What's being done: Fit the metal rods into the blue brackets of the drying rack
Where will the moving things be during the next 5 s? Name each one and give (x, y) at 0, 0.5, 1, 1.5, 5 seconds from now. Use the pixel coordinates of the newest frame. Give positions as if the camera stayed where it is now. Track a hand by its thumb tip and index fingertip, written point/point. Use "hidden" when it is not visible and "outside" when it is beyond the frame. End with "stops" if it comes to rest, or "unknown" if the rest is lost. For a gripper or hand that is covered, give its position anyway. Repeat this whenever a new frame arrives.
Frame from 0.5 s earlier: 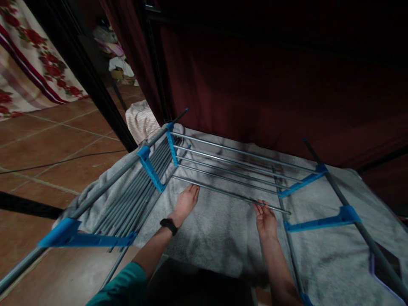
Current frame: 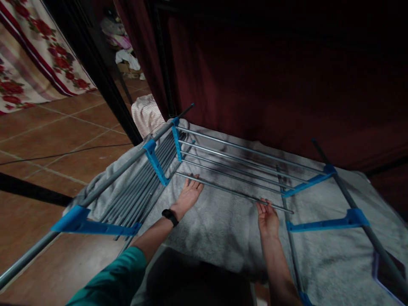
grey metal rod: (231, 192) (231, 191) (228, 190) (230, 189) (213, 207)
left hand: (198, 189)/(203, 187) (195, 187)/(200, 182) (190, 178)/(188, 179) (187, 180)/(188, 178) unknown
right hand: (267, 204)/(269, 204) (268, 203)/(269, 204) (266, 201)/(269, 204) (275, 199)/(275, 200) (272, 223)/(272, 226)

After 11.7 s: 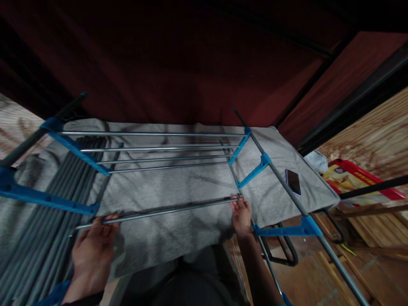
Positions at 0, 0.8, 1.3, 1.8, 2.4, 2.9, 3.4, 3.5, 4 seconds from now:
grey metal rod: (171, 209) (178, 208) (133, 168) (226, 137) (189, 203) (175, 212) (185, 208) (187, 208) (189, 207)
left hand: (106, 220)/(104, 221) (140, 208)/(143, 208) (171, 192)/(174, 187) (173, 199)/(183, 191) (148, 222)/(163, 209) (155, 222)/(166, 213) (153, 219)/(164, 215) (151, 219)/(162, 214) (152, 217)/(160, 210)
right hand: (238, 198)/(241, 198) (242, 206)/(244, 202) (213, 207)/(215, 204) (200, 211)/(200, 208) (210, 208)/(210, 205) (219, 207)/(220, 204) unknown

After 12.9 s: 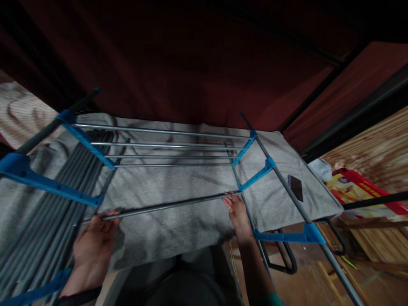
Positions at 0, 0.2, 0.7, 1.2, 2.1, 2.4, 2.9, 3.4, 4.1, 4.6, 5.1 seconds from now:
grey metal rod: (172, 205) (179, 205) (190, 206) (192, 204) (190, 202) (192, 202) (193, 202) (190, 202) (184, 204) (172, 204) (173, 204)
right hand: (231, 194)/(232, 196) (235, 197)/(235, 198) (241, 202)/(240, 203) (241, 203)/(241, 203) (239, 201)/(239, 202) (240, 201)/(240, 202) (241, 200)/(240, 201) (241, 199)/(240, 202) (239, 199)/(239, 200) (233, 195)/(233, 196) (232, 196)/(233, 197)

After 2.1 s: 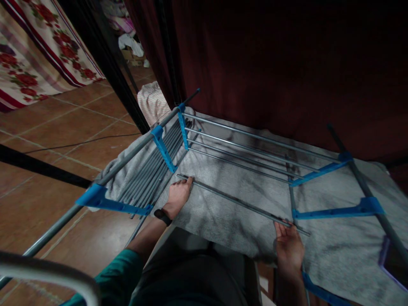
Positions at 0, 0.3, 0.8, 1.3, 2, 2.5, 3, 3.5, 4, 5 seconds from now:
grey metal rod: (236, 200) (237, 201) (238, 201) (236, 200) (231, 198) (219, 193) (222, 195) (224, 196) (225, 195) (221, 193)
left hand: (187, 186)/(191, 180) (187, 185)/(190, 180) (187, 184)/(189, 179) (185, 182)/(184, 178) (184, 179)/(179, 173) unknown
right hand: (291, 226)/(290, 227) (292, 226)/(291, 227) (293, 225)/(291, 226) (293, 225)/(290, 227) (292, 224)/(290, 225) (285, 215)/(285, 217) (284, 215)/(283, 217) (283, 217)/(282, 217) (281, 216)/(282, 216) (280, 213)/(281, 218)

